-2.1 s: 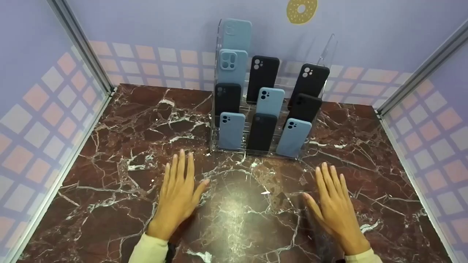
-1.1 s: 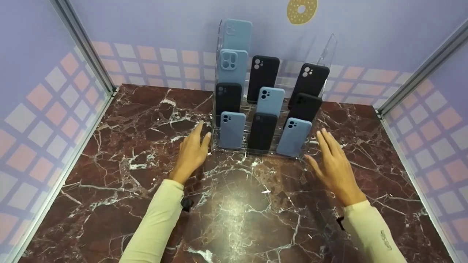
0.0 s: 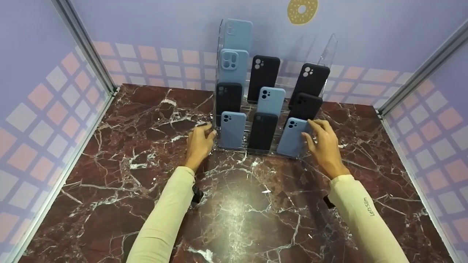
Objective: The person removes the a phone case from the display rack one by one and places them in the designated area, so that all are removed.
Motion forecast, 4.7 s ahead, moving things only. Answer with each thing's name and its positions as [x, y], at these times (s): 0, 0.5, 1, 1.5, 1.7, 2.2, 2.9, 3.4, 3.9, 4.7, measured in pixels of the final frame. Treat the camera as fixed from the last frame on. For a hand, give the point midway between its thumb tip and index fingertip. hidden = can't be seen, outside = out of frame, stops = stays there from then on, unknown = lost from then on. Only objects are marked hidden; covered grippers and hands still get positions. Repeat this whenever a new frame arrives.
blue phone case: [294, 137] [293, 139] [290, 140] [295, 129] [298, 125] [275, 150] [246, 177] [231, 181] [227, 184] [227, 184]
right hand: [303, 123] [304, 125] [301, 125] [310, 117] [313, 113] [289, 134] [256, 154] [241, 156] [235, 159] [241, 154]

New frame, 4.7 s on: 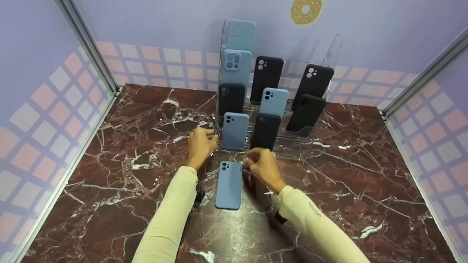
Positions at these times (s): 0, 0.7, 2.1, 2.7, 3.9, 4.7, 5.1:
black phone case: [265, 133] [265, 133] [265, 135] [271, 129] [261, 181] [255, 188] [255, 188]
right hand: [243, 155] [271, 120] [277, 118] [285, 113] [270, 156] [262, 162] [262, 162]

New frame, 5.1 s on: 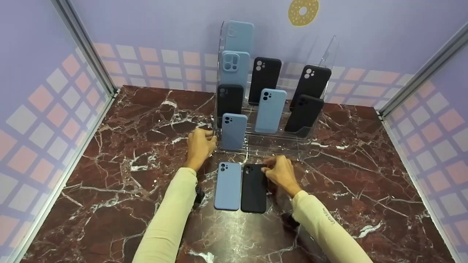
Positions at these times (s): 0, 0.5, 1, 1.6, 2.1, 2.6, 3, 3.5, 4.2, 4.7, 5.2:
blue phone case: [233, 132] [233, 132] [233, 132] [233, 132] [233, 134] [236, 127] [246, 125] [273, 143] [287, 172] [285, 182] [280, 189]
right hand: [260, 163] [262, 155] [252, 131] [241, 118] [242, 119] [248, 115] [262, 113] [286, 129] [297, 151] [294, 158] [287, 164]

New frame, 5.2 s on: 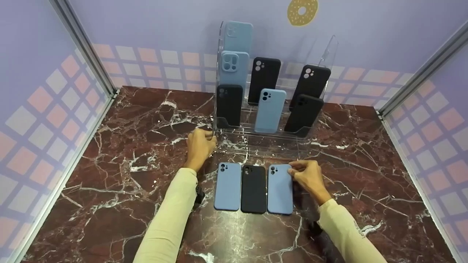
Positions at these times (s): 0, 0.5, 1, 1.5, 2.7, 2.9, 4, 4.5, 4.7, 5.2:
black phone case: [303, 115] [303, 115] [303, 115] [303, 115] [303, 117] [305, 114] [318, 132] [315, 159] [313, 167] [308, 183]
right hand: [287, 164] [285, 166] [295, 150] [315, 112] [318, 102] [322, 99] [338, 117] [327, 140] [324, 147] [315, 158]

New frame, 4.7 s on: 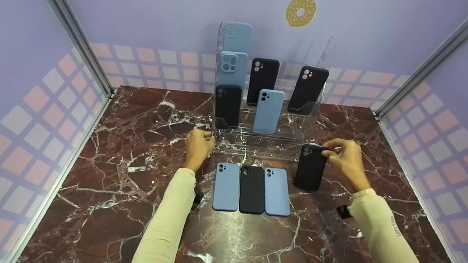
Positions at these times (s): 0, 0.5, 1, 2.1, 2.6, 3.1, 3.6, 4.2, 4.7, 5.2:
black phone case: [311, 167] [306, 183] [302, 191] stops
light blue phone case: [268, 111] [268, 111] [268, 111] [268, 111] [268, 111] [268, 111] [268, 113] [273, 108] [287, 123] [324, 149]
right hand: [322, 147] [313, 159] [305, 165] [305, 149] [289, 121] [276, 98] [279, 95] [288, 91] [304, 105] [334, 129]

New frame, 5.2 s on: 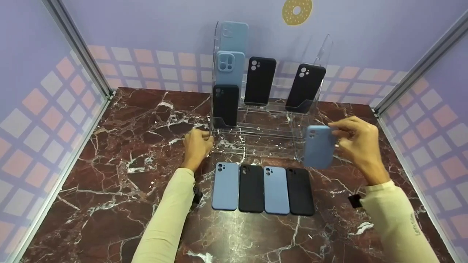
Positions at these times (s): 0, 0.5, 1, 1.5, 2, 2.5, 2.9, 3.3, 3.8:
light blue phone case: [320, 147] [331, 166] [327, 180] [324, 189] [323, 191] [323, 193] [319, 200] stops
right hand: [332, 127] [340, 144] [332, 155] [326, 164] [324, 167] [325, 167] [314, 162] [294, 158] [258, 141]

